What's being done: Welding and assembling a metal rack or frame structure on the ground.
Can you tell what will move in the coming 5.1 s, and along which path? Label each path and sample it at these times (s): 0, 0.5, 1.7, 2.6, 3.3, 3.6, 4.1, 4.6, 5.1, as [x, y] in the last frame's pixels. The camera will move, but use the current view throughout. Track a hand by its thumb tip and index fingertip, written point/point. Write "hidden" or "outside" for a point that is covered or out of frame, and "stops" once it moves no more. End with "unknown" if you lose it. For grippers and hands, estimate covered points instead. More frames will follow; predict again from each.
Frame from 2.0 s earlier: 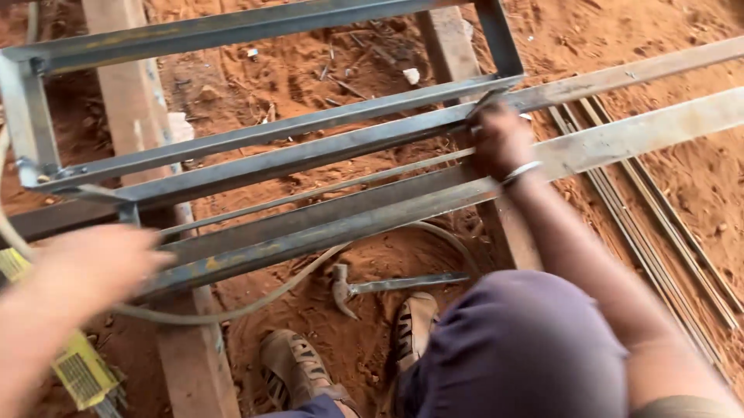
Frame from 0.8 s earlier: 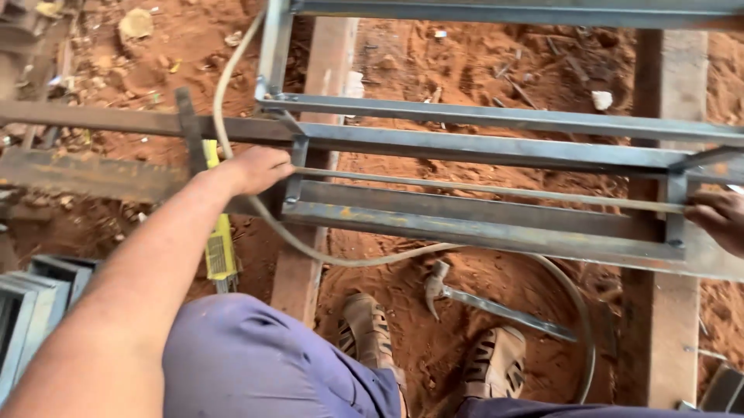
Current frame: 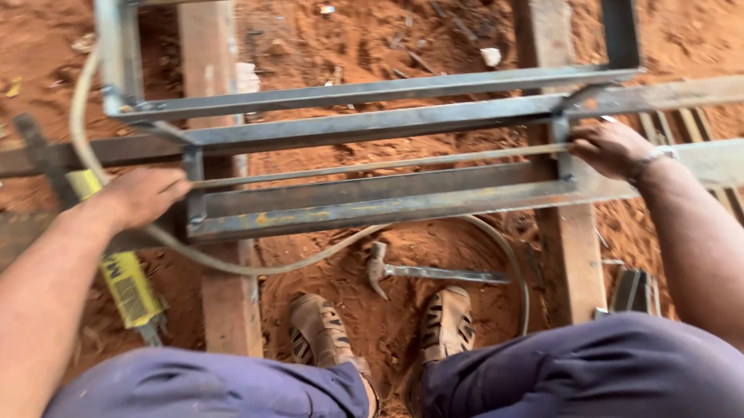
thin round steel rod: [378, 166] [369, 167] [361, 162] [360, 161] [381, 161] [383, 161] [382, 158] [369, 156] [364, 162]
left hand: [186, 188]/[175, 192] [178, 188]/[169, 194] [170, 185]/[161, 192] [166, 181]/[154, 191] [182, 181]/[172, 187] [185, 180]/[174, 187] [185, 178]/[174, 187] [173, 177]/[161, 181] [339, 208]/[340, 151]
right hand: [571, 146]/[570, 142] [560, 144]/[559, 141] [556, 141]/[560, 143] [554, 137]/[554, 141] [567, 144]/[571, 143] [570, 145]/[576, 145] [575, 145]/[580, 147] [561, 137]/[561, 129] [560, 141]/[567, 146]

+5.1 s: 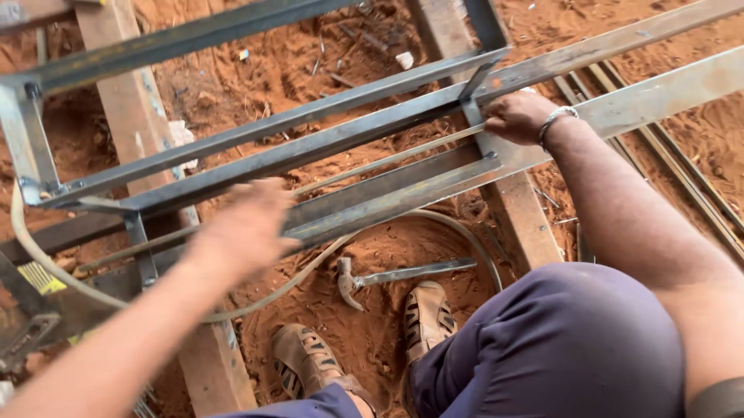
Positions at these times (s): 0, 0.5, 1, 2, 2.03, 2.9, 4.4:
thin round steel rod: [314, 187] [334, 145] [319, 150] [278, 160] stops
welding electrode holder with cable: hidden [655, 370] [633, 365] [536, 301] [535, 301] [536, 288] [520, 271]
left hand: [293, 241]/[280, 185] [341, 186]/[313, 141] [334, 184]/[307, 142] [337, 177]/[312, 134] [338, 177]/[312, 134] [340, 175]/[317, 131] [343, 172]/[321, 130]
right hand: [489, 119]/[498, 122] [715, 273]/[721, 288] [692, 368]/[626, 359] [520, 313]/[567, 294] [520, 312]/[568, 293] [521, 305]/[563, 281] [520, 293]/[549, 267]

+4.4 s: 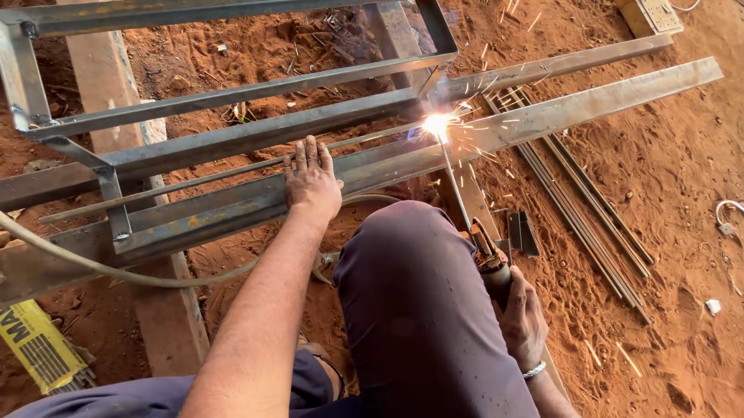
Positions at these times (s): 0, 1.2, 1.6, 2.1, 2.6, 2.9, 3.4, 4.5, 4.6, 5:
thin round steel rod: [273, 161] [276, 162] [266, 164] [269, 151] [268, 145] [274, 147] stops
welding electrode holder with cable: [494, 273] [509, 265] [564, 270] [436, 251] [266, 226] [260, 216] [264, 213] [264, 222] [265, 226] [263, 228]
left hand: [338, 180]/[321, 140] [341, 180]/[322, 141] [341, 181]/[319, 140] [330, 171]/[307, 130] [326, 167]/[305, 128] [332, 167]/[309, 130] [329, 164]/[308, 129] [320, 170]/[303, 131] stops
right hand: [492, 297]/[518, 269] [496, 290]/[528, 261] [506, 270]/[525, 235] unknown

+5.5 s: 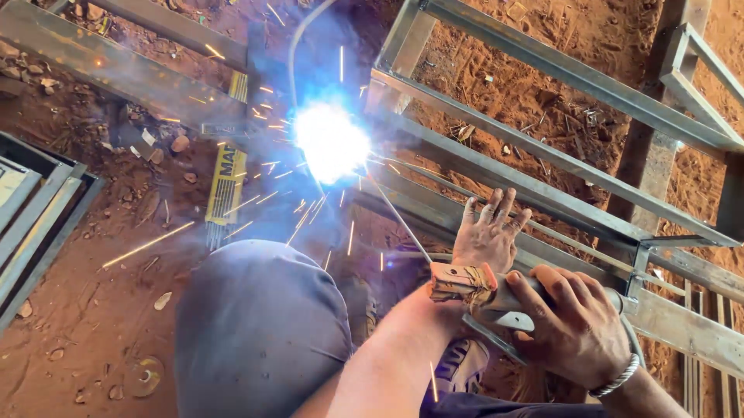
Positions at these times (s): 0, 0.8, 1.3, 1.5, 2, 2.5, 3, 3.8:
welding electrode holder with cable: [500, 293] [497, 290] [495, 290] [494, 289] [561, 219] [544, 216] [546, 213] [549, 209]
right hand: [519, 333]/[514, 275] [513, 333]/[510, 274] [510, 331]/[509, 273] [513, 328]/[510, 270] [555, 288]/[591, 201] [542, 277]/[571, 198] [552, 273]/[565, 199] [556, 266]/[568, 193]

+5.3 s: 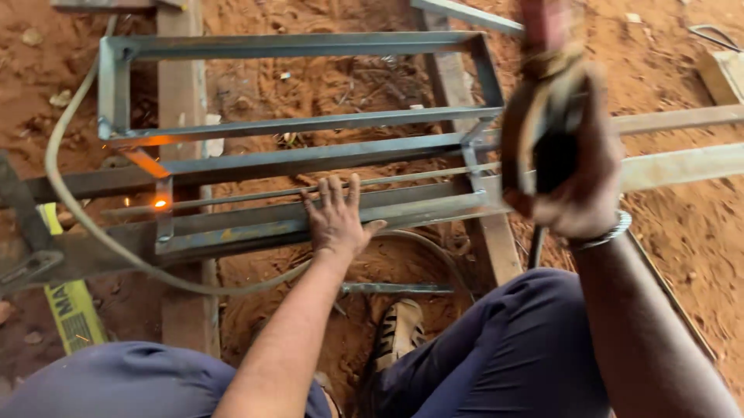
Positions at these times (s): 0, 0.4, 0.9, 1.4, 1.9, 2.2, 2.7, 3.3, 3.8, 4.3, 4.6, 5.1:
thin round steel rod: [320, 188] [320, 188] [320, 188] [320, 188] [320, 188] [332, 202] [442, 178] [467, 152] [380, 104] [334, 139] [318, 148] [312, 148]
welded angle-iron rack frame: [308, 137] [308, 137] [308, 137] [308, 137] [310, 172] [310, 156] [406, 110] [484, 122] [318, 166] [291, 186] [278, 197] [277, 197]
welding electrode holder with cable: [544, 122] outside outside outside stops
left hand: [387, 222]/[354, 172] [381, 237]/[348, 183] [365, 243]/[349, 185] [340, 176]/[316, 159] [367, 171]/[330, 167] [374, 165]/[332, 159] [457, 55]/outside [456, 79]/[413, 45] [378, 66]/[314, 77] [345, 99]/[308, 101] [336, 109]/[299, 114] [330, 116]/[293, 116]
right hand: [509, 193]/[586, 80] [700, 327]/[717, 290] unknown

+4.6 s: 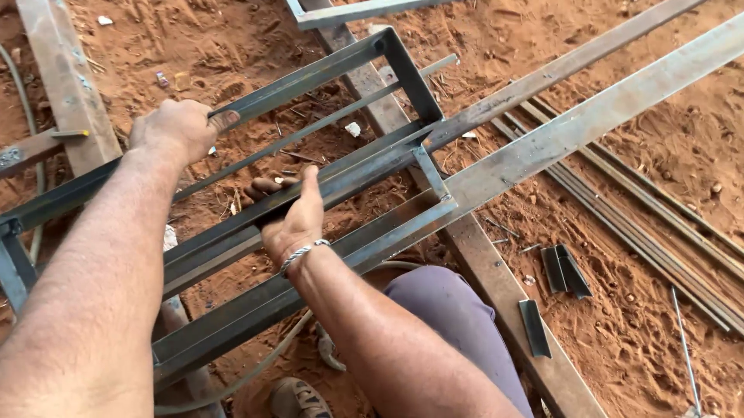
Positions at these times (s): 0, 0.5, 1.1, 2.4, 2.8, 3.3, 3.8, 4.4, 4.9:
thin round steel rod: [256, 156] [251, 157] [229, 128] stops
welded angle-iron rack frame: [238, 215] [242, 214] [254, 192] [247, 164] stops
thin round steel rod: hidden hidden hidden hidden hidden [614, 183] [610, 174] [628, 158] [627, 205]
left hand: [239, 114]/[209, 130] [239, 123]/[205, 134] [264, 198]/[232, 158] [279, 274]/[265, 240] [322, 249]/[293, 214] [327, 249]/[301, 203] [322, 261]/[296, 214] [320, 259]/[292, 216] [318, 255]/[287, 217]
right hand: [316, 165]/[287, 179] [291, 169]/[274, 176] [273, 269]/[287, 237] [294, 272]/[289, 228] [558, 157]/[563, 153] [603, 169]/[608, 162] [608, 170]/[618, 169] [655, 173]/[657, 172] [686, 301]/[696, 320]

